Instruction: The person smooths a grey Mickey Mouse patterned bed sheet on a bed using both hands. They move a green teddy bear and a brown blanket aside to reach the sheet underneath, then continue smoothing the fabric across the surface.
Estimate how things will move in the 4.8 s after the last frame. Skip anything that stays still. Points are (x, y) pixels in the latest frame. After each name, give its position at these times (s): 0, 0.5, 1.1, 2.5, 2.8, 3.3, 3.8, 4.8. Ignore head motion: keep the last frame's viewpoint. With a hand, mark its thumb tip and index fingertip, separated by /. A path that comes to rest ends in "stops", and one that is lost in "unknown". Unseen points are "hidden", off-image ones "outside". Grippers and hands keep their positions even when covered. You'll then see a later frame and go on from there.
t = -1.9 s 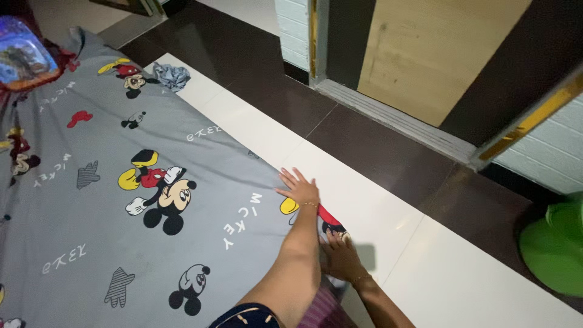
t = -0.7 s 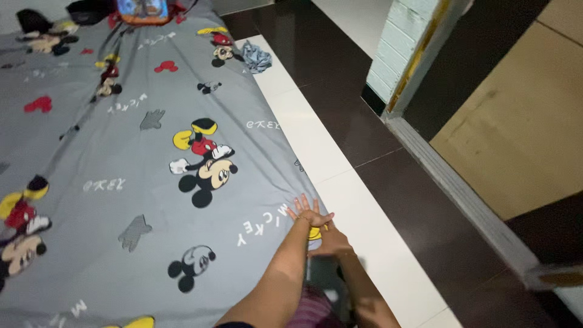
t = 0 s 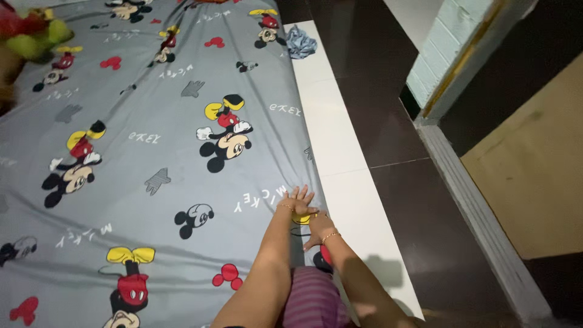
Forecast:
grey Mickey Mouse bed sheet: (150, 150) (163, 149) (156, 149) (162, 139) (161, 131) (152, 131) (158, 135) (167, 106)
left hand: (317, 212)/(312, 193) (300, 194)/(272, 164) (285, 180)/(267, 168) (287, 187)/(266, 176) (265, 174)/(247, 160) (257, 174)/(240, 165) (258, 177)/(239, 172) (260, 175)/(236, 173)
right hand: (307, 251)/(316, 214) (315, 254)/(321, 214) (293, 204)/(302, 180) (275, 156)/(286, 138) (276, 158)/(287, 140) (272, 160)/(284, 143) (257, 128)/(263, 113) (270, 115)/(267, 99)

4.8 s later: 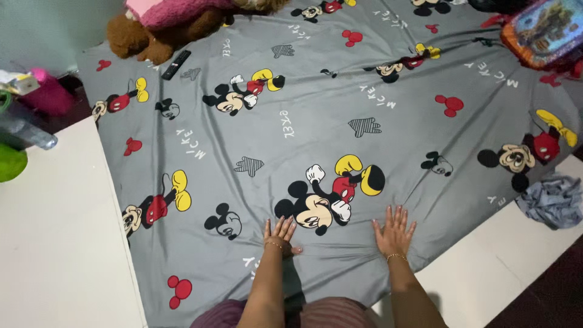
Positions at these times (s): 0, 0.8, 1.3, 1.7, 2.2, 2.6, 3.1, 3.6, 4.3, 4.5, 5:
grey Mickey Mouse bed sheet: (301, 128) (297, 135) (289, 150) (289, 156) (290, 156) (302, 150) (296, 149) (306, 131) (323, 118) (323, 116) (331, 108)
left hand: (302, 253)/(293, 225) (305, 253)/(297, 225) (295, 248)/(290, 224) (241, 261)/(230, 240) (244, 262)/(233, 241) (237, 262)/(227, 239) (308, 228)/(297, 204) (319, 223)/(296, 197) (320, 219)/(294, 195) (321, 219)/(294, 195) (328, 216)/(300, 193)
right hand: (373, 220)/(391, 203) (372, 218)/(391, 201) (369, 212)/(387, 195) (373, 214)/(392, 197) (373, 205)/(390, 186) (372, 204)/(388, 186) (370, 225)/(388, 208) (372, 231)/(389, 210) (417, 170)/(425, 174) (414, 165)/(419, 172) (413, 163)/(419, 174)

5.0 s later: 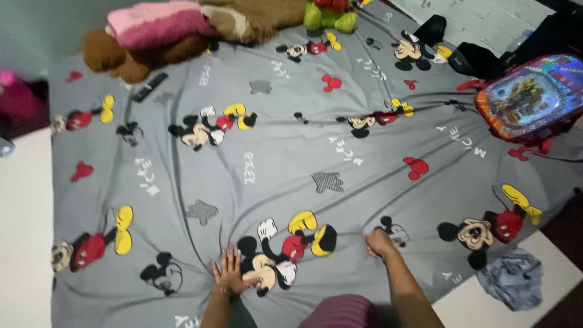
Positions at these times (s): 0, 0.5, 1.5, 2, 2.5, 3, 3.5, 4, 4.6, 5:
grey Mickey Mouse bed sheet: (282, 159) (287, 159) (310, 158) (313, 156) (316, 151) (316, 155) (311, 149) (311, 144) (311, 138) (308, 130)
left hand: (262, 279)/(238, 248) (255, 268)/(232, 243) (349, 193)/(321, 182) (344, 193)/(319, 182) (385, 175)/(366, 161) (388, 166)/(370, 150) (386, 158)/(359, 135) (384, 155)/(354, 132) (374, 142)/(350, 116) (363, 130)/(347, 105)
right hand: (360, 230)/(365, 244) (366, 207)/(379, 216) (419, 177)/(425, 181) (443, 161)/(450, 169) (439, 154)/(443, 158) (417, 139)/(429, 137) (422, 114)/(430, 116) (425, 104)/(426, 103) (390, 97)/(397, 92) (401, 74)/(403, 74)

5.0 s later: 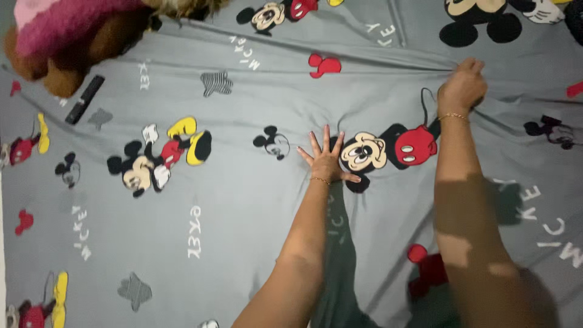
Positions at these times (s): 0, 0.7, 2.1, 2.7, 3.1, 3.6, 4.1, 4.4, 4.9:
grey Mickey Mouse bed sheet: (278, 173) (279, 149) (271, 103) (271, 99) (271, 112) (276, 113) (275, 115) (287, 101) (283, 105)
left hand: (359, 186)/(342, 132) (356, 134)/(339, 85) (353, 105)/(337, 63) (353, 105)/(337, 63) (353, 107)/(338, 65) (361, 91)/(340, 54) (353, 92)/(343, 56) (360, 86)/(349, 54) (358, 94)/(355, 61)
right hand: (458, 64)/(463, 63) (434, 54)/(441, 54) outside (348, 35)/(360, 14) (343, 55)/(354, 31) (346, 57)/(353, 35) (350, 58)/(352, 40) (353, 52)/(361, 32) (366, 39)/(395, 14)

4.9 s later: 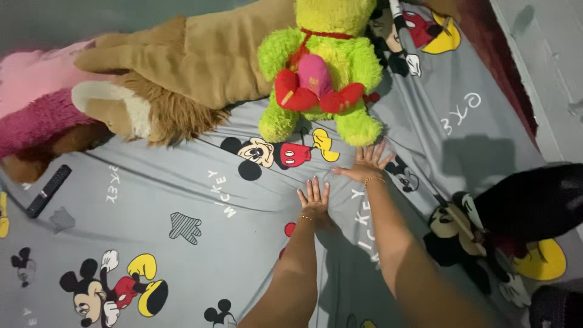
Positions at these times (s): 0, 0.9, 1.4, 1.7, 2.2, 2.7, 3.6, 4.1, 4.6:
grey Mickey Mouse bed sheet: (255, 241) (245, 241) (211, 254) (207, 258) (212, 250) (270, 235) (282, 225) (291, 213) (298, 221)
green plush toy with red hearts: (321, 68) (321, 68) (321, 68) (321, 68) (321, 68) (340, 89) (341, 76) (336, 93) (331, 97)
left hand: (328, 220)/(324, 182) (325, 209)/(326, 185) (326, 212)/(327, 192) (327, 213)/(323, 195) (342, 239)/(334, 204) (302, 105)/(302, 68) (301, 68)/(311, 41) (300, 79)/(306, 60) (303, 75)/(300, 58)
right hand: (333, 174)/(361, 141) (330, 174)/(362, 146) (328, 183)/(358, 152) (327, 188)/(351, 147) (335, 192)/(359, 153) (330, 198)/(362, 163) (322, 205)/(357, 173) (334, 190)/(343, 175) (386, 106)/(391, 103)

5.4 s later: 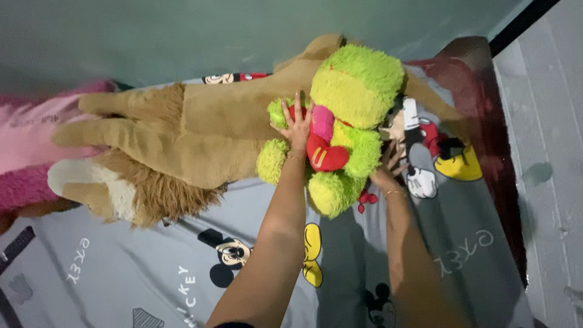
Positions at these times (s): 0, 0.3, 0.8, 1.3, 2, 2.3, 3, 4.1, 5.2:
grey Mickey Mouse bed sheet: (314, 264) (310, 251) (303, 250) (317, 240) (426, 220) (437, 205) (427, 179) (274, 264) (253, 255)
green plush toy with red hearts: (339, 128) (338, 139) (339, 138) (341, 136) (367, 143) (367, 135) (351, 164) (335, 148) (312, 152)
left hand: (311, 113)/(311, 99) (309, 122)/(310, 108) (306, 133)/(313, 111) (318, 127)/(317, 109) (334, 148)/(341, 127) (341, 140)/(341, 122) (331, 136)/(332, 119) (303, 154)/(299, 140) (304, 121)/(277, 106)
right hand: (360, 164)/(374, 146) (361, 152)/(375, 137) (366, 148)/(379, 135) (377, 142)/(390, 132) (378, 140)/(388, 134) (376, 133)/(384, 128) (381, 143)/(385, 141) (419, 116)/(436, 113) (401, 70)/(411, 70)

